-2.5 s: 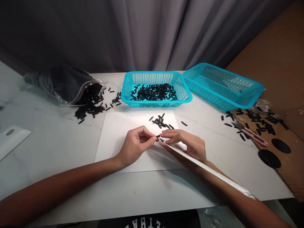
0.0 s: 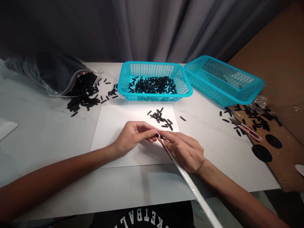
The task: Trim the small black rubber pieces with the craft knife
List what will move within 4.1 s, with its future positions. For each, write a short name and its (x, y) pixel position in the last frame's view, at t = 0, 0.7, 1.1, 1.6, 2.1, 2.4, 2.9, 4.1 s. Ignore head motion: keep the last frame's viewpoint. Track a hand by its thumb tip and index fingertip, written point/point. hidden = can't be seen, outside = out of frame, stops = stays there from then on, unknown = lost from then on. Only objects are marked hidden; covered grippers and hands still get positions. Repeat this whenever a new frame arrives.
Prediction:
white-wrapped craft knife: (189, 181) (203, 162) (203, 166) (192, 177) (200, 167) (200, 167) (188, 175) (198, 167)
left hand: (161, 133)/(159, 133) (159, 129)/(156, 128) (160, 130)/(157, 130) (158, 135)/(161, 129) (158, 133)/(157, 131) (157, 133)/(155, 127) (155, 135)/(155, 129) (155, 134)/(153, 129)
right hand: (164, 142)/(164, 151) (165, 144)/(164, 144) (165, 141)/(166, 148) (163, 140)/(163, 148) (166, 137)/(168, 143) (166, 138)/(164, 142) (161, 140)/(162, 149) (161, 139)/(164, 145)

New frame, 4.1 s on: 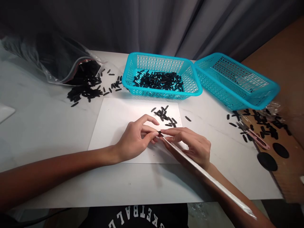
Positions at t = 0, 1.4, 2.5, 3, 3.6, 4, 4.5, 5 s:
white-wrapped craft knife: (204, 173) (209, 175) (188, 188) (210, 176) (207, 176) (184, 184) (211, 170) (206, 176)
left hand: (159, 132)/(157, 127) (159, 133)/(158, 127) (162, 140)/(161, 132) (160, 136)/(153, 127) (161, 135)/(153, 129) (159, 137)/(154, 133) stops
right hand: (165, 139)/(169, 145) (168, 140)/(171, 147) (167, 141)/(166, 149) (169, 141)/(169, 146) (169, 141)/(169, 147) (163, 145)/(162, 154) (175, 129)/(179, 137) (165, 139)/(169, 146)

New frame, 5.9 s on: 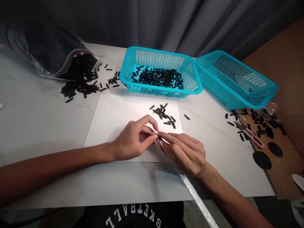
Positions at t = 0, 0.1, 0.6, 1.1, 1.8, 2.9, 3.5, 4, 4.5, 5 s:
white-wrapped craft knife: (187, 182) (196, 180) (199, 180) (198, 180) (190, 181) (193, 182) (192, 180) (196, 179) (194, 180) (191, 181)

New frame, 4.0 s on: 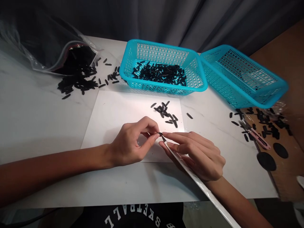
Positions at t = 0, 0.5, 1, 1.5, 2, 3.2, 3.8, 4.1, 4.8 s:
white-wrapped craft knife: (199, 182) (198, 183) (194, 183) (203, 179) (184, 176) (287, 72) (228, 127) (224, 141) (231, 130)
left hand: (156, 135)/(158, 135) (156, 135)/(158, 137) (156, 135)/(158, 136) (156, 135)/(157, 135) (157, 135)/(158, 133) (160, 133)/(159, 104) (173, 119)/(177, 118) (173, 114)/(173, 113) (183, 103)/(185, 95)
right hand: (165, 141)/(170, 152) (167, 142)/(168, 152) (168, 143)/(169, 155) (168, 138)/(175, 149) (164, 135)/(165, 135) (300, 37)/(284, 50) (221, 101)/(211, 101) (239, 122)/(221, 112) (190, 101)/(186, 106)

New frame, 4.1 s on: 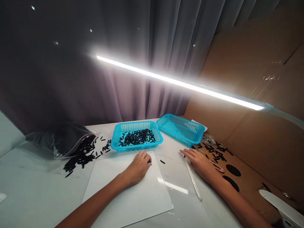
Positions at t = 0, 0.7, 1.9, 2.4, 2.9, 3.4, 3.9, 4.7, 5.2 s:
white-wrapped craft knife: (191, 176) (181, 160) stops
small black rubber piece: hidden (148, 154) (154, 160) (155, 163) (155, 164) (156, 164) (156, 165) hidden hidden
left hand: (151, 164)/(151, 164) (147, 155)/(147, 150) (153, 163)/(152, 160) (155, 163)/(152, 162) (154, 165)/(152, 162) (155, 166)/(152, 163) (157, 166)/(153, 164) (144, 156)/(143, 156) (147, 165)/(147, 162)
right hand: (193, 158)/(181, 153) (149, 153)/(150, 157) (156, 163)/(156, 159) (155, 166)/(156, 163) (156, 166)/(156, 164) (157, 168)/(157, 165) (157, 167)/(157, 168) (150, 161)/(148, 163) (148, 165)/(148, 163)

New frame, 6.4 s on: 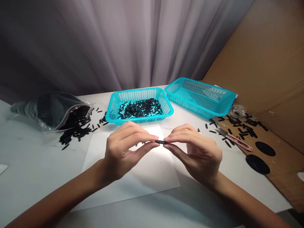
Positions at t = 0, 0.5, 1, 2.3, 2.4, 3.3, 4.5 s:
small black rubber piece: (161, 142) (163, 145) (163, 148) hidden hidden hidden hidden
small black rubber piece: hidden hidden hidden (155, 136) (155, 136) (160, 142) (164, 152)
left hand: (159, 142)/(158, 141) (163, 147)/(157, 146) (163, 150)/(158, 147) (155, 140)/(156, 136) (155, 139)/(156, 138) (160, 144)/(158, 142) (165, 155)/(160, 152)
right hand: (164, 144)/(163, 143) (165, 148)/(164, 146) (165, 149)/(165, 149) (158, 135)/(157, 137) (160, 136)/(158, 137) (163, 144)/(164, 144) (164, 149)/(165, 148)

